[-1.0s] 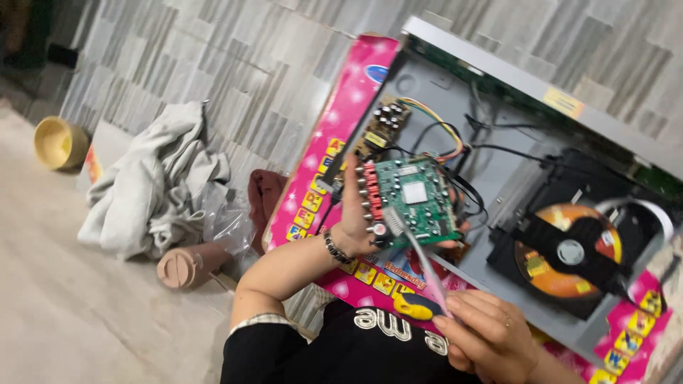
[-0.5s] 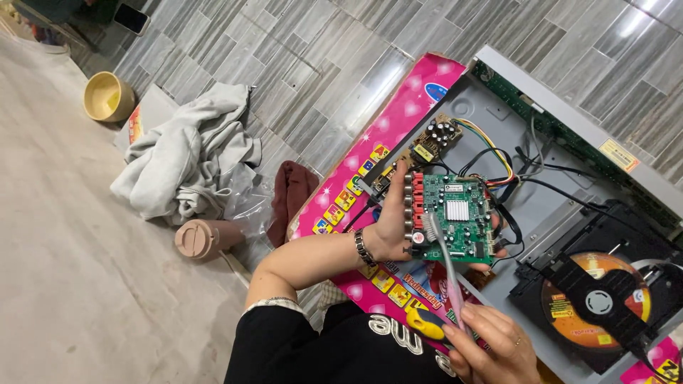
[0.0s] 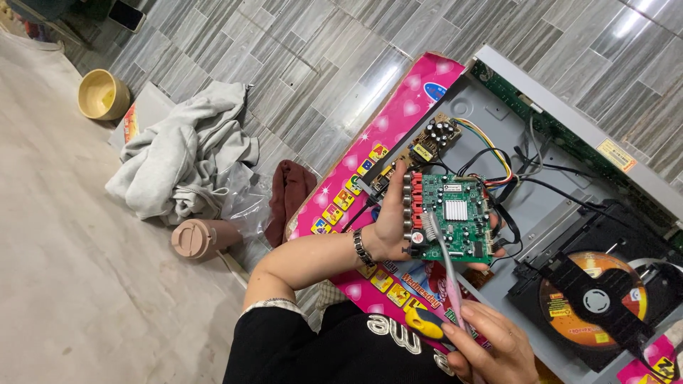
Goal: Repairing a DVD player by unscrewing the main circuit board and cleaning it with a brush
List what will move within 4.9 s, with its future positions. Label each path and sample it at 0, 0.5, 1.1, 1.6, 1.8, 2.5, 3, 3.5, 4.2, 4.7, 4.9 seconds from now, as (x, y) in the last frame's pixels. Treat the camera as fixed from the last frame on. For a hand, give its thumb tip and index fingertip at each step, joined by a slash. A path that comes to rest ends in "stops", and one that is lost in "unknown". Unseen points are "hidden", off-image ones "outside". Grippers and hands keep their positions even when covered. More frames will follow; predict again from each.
pink and white toothbrush: (451, 284) (452, 283) (450, 285) (445, 287) (445, 288) (446, 289) (459, 302) (460, 302) (473, 322) (479, 316) (463, 301)
left hand: (402, 161)/(445, 200) (404, 161)/(439, 202) (400, 166)/(433, 203) (395, 158)/(484, 188) (397, 155)/(485, 188) (396, 157)/(486, 189) (395, 154)/(474, 182) (392, 156)/(469, 181) (391, 158)/(456, 184) stops
right hand: (444, 357)/(446, 329) (444, 357)/(446, 330) (442, 360)/(443, 331) (433, 374)/(433, 332) (428, 370)/(434, 331) (429, 370)/(432, 321) outside/(453, 339) outside/(464, 347) outside/(477, 368) outside/(482, 362) (466, 376)/(459, 338)

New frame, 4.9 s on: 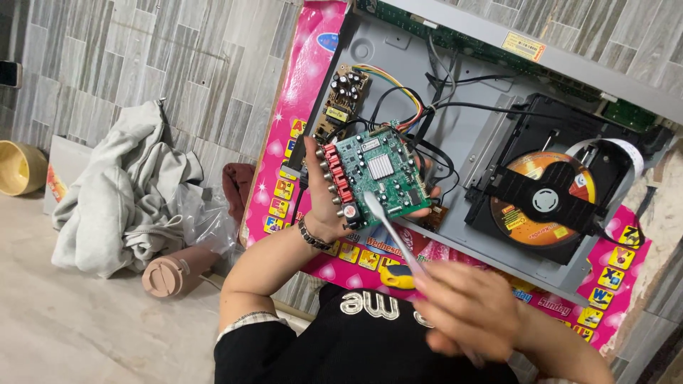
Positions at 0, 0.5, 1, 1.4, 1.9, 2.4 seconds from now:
pink and white toothbrush: (413, 263) (426, 282) (432, 268) (434, 280) (428, 287) (425, 265)
left hand: (307, 140)/(384, 141) (306, 141)/(367, 149) (307, 145)/(375, 148) (305, 155)/(359, 157) (304, 155)/(361, 155) (299, 151)/(381, 132)
right hand: (427, 339)/(418, 302) (450, 368)/(440, 328) (439, 359)/(433, 309) (458, 375)/(446, 324) (447, 376)/(434, 327) (422, 331)/(425, 303)

